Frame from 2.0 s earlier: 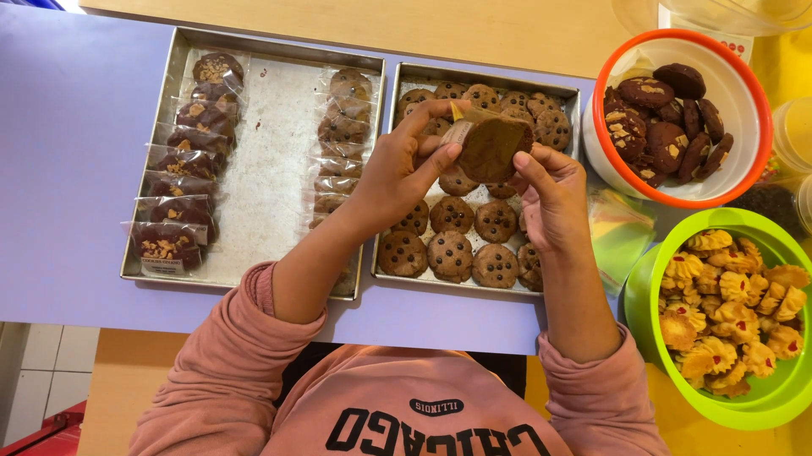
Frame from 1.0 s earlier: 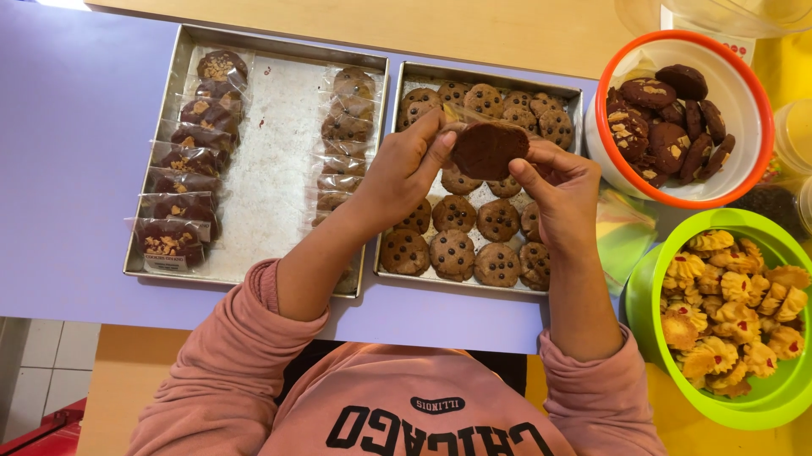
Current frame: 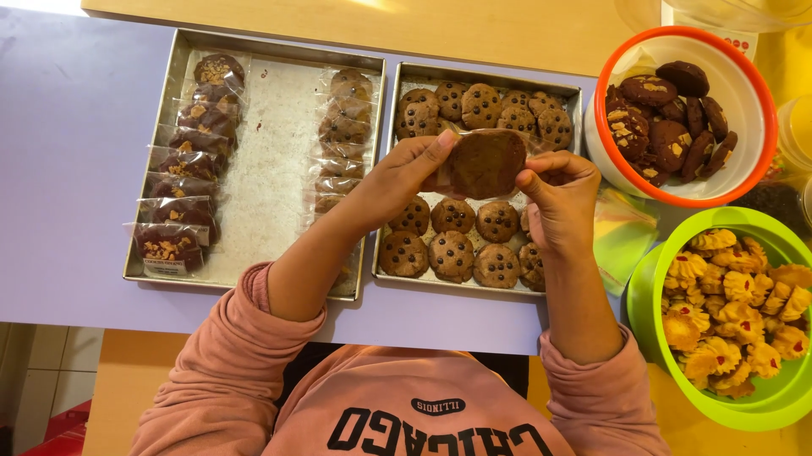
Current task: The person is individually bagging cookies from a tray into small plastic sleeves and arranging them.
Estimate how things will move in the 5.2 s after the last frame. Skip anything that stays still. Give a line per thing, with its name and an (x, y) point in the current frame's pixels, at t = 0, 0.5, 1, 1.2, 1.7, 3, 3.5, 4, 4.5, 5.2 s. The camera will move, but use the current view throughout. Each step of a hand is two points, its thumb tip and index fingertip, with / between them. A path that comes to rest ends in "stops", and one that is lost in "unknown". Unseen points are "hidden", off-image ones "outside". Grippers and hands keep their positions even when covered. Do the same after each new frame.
dark chocolate cookie in clear sleeve: (486, 162) (477, 152) (470, 149) (467, 152) (460, 158) (469, 216) (470, 204) (469, 163) (485, 160) (485, 152)
left hand: (455, 128)/(485, 174) (466, 156)/(475, 136) (460, 141)/(464, 123) (467, 144)/(469, 137) (472, 155)/(472, 140) (470, 217)/(480, 165) (472, 189)/(478, 167) (488, 181)/(480, 150) (478, 163)/(477, 165) (477, 156)/(465, 162)
right hand: (512, 173)/(526, 165) (520, 151)/(526, 154) (506, 156)/(511, 147) (502, 155)/(508, 146) (509, 155)/(510, 142) (495, 228)/(484, 144) (508, 193)/(516, 188) (524, 159)/(535, 161) (506, 161)/(519, 166) (518, 162)/(524, 169)

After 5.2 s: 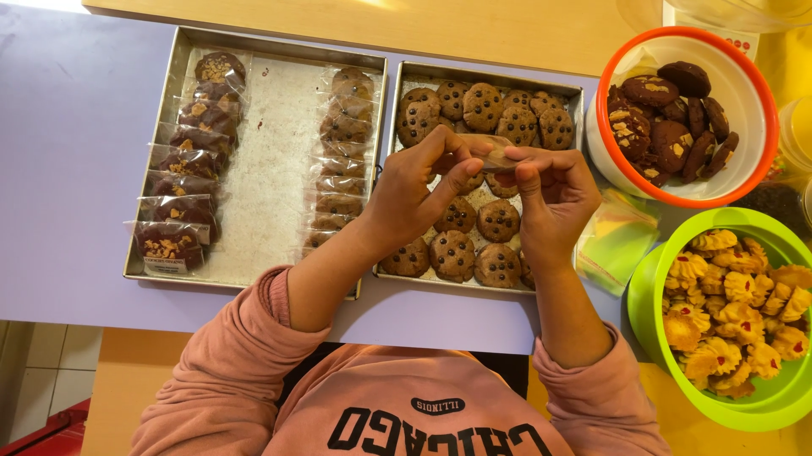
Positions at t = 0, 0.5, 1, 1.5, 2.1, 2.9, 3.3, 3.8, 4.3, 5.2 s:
dark chocolate cookie in clear sleeve: (488, 152) (487, 150) (486, 152) (492, 147) (494, 141) (481, 150) (480, 150) (479, 149) (474, 152) (473, 156)
left hand: (481, 156)/(468, 162) (477, 156)/(459, 170) (468, 159)/(453, 183) (467, 166)/(449, 185) (463, 163)/(447, 177) (482, 168)/(458, 97) (489, 183)/(458, 97) (490, 182)/(477, 115) (491, 187)/(460, 98) (495, 196)/(460, 94)
right hand: (522, 162)/(527, 169) (521, 158)/(522, 180) (519, 164)/(523, 192) (518, 172)/(525, 196) (516, 167)/(528, 190) (499, 167)/(514, 194) (503, 168)/(514, 192) (508, 161)/(520, 187) (504, 160)/(531, 167) (503, 163)/(533, 165)

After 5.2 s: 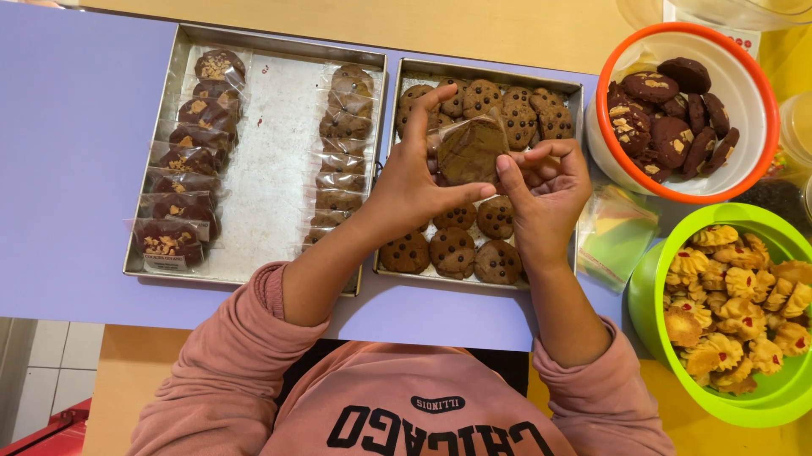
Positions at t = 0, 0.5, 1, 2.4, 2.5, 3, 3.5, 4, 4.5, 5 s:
dark chocolate cookie in clear sleeve: (472, 152) (472, 152) (469, 153) (454, 154) (427, 144) (188, 75) (267, 78) (258, 24) (254, 38) (262, 34)
left hand: (495, 191)/(459, 90) (480, 169)/(461, 96) (484, 177)/(460, 96) (460, 163)/(451, 105) (420, 148)/(408, 93) (162, 68)/(138, 39) (255, 74)/(257, 43) (225, 82)/(196, 53) (223, 130)/(220, 46) (227, 137)/(229, 45)
right hand: (502, 159)/(532, 160) (504, 158)/(533, 160) (500, 159)/(527, 159) (505, 155)/(539, 143) (517, 153)/(546, 143) (508, 158)/(532, 146) (265, 109)/(285, 47) (249, 18)/(262, 4) (245, 39)/(263, 18) (248, 36)/(269, 15)

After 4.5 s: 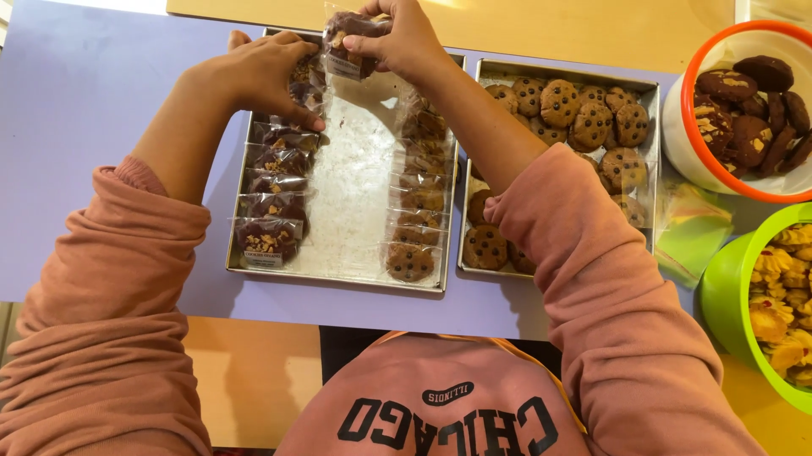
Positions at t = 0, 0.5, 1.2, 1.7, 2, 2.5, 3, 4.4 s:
dark chocolate cookie in clear sleeve: (351, 42) (355, 37) (358, 35) (358, 32) (350, 16) (298, 29) (294, 30) (300, 33)
left hand: (324, 132)/(315, 49) (326, 139)/(323, 48) (271, 64)/(289, 62) (261, 66)/(272, 68) (256, 62)/(284, 47) (310, 100)/(291, 70) (291, 61)/(265, 45) (277, 33)/(256, 38)
right hand: (345, 43)/(360, 21) (344, 39)/(361, 18) (348, 38)/(367, 15) (349, 36)/(365, 12) (341, 12)/(365, 1) (308, 42)/(302, 18) outside (318, 32)/(325, 25)

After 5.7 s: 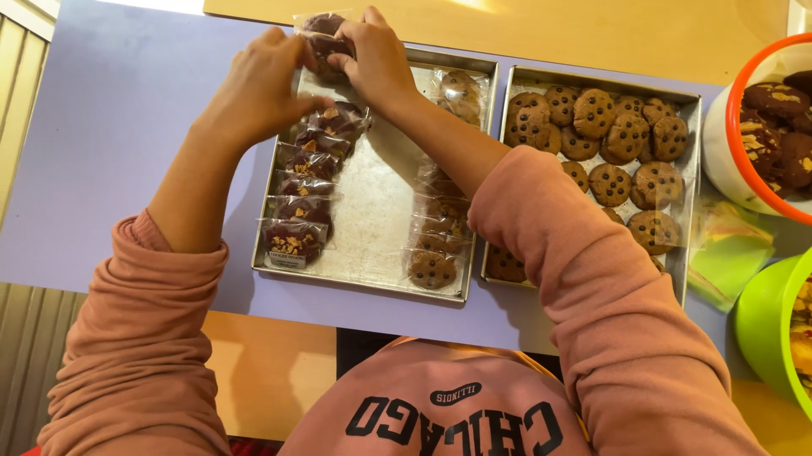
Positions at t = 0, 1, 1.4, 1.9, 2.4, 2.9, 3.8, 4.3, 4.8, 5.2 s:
bagged dark cookie with chopped nuts: (327, 58) (319, 45) (318, 44) (317, 47) (317, 47) (319, 47) (327, 45) (331, 46) (334, 42) (330, 39)
bunch of three bagged dark nut cookies: (332, 127) (333, 127) (337, 128) (341, 132) (345, 136) (336, 129) (316, 90) (325, 78) (329, 72) (326, 67)
left hand: (329, 107)/(310, 74) (319, 186)/(341, 87) (319, 195)/(342, 88) (324, 195)/(344, 87) (352, 180)/(335, 135) (337, 164)/(341, 113) (333, 94)/(313, 53) (333, 78)/(314, 50) (342, 104)/(325, 44) (306, 105)/(318, 18)
right hand: (331, 58)/(337, 48) (326, 55)/(329, 23) (326, 55)/(329, 23) (327, 56)/(329, 19) (325, 58)/(328, 21) (321, 61)/(329, 18) (361, 73)/(358, 35) (315, 103)/(351, 5) (327, 101)/(334, 57) (315, 93)/(345, 50)

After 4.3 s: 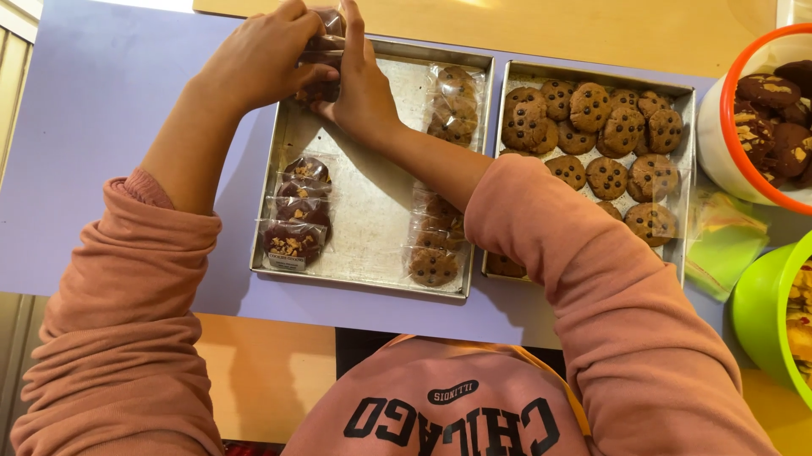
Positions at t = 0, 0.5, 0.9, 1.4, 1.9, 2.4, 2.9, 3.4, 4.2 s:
bunch of four bagged dark nut cookies: (299, 212) (299, 212) (299, 212) (301, 213) (303, 214) (312, 226) (306, 148) (319, 116) (328, 116)
left hand: (328, 76)/(308, 47) (337, 102)/(318, 41) (300, 103)/(311, 15) (304, 245)/(320, 160) (293, 256)/(315, 160) (283, 281)/(318, 209) (302, 194)/(295, 135) (311, 148)/(304, 97) (314, 162)/(323, 43)
right hand: (310, 102)/(344, 1) (321, 99)/(328, 55) (309, 91)/(339, 48) (310, 92)/(342, 40) (318, 93)/(344, 29) (318, 95)/(341, 31) (334, 105)/(343, 35) (372, 99)/(370, 29) (483, 109)/(531, 24)

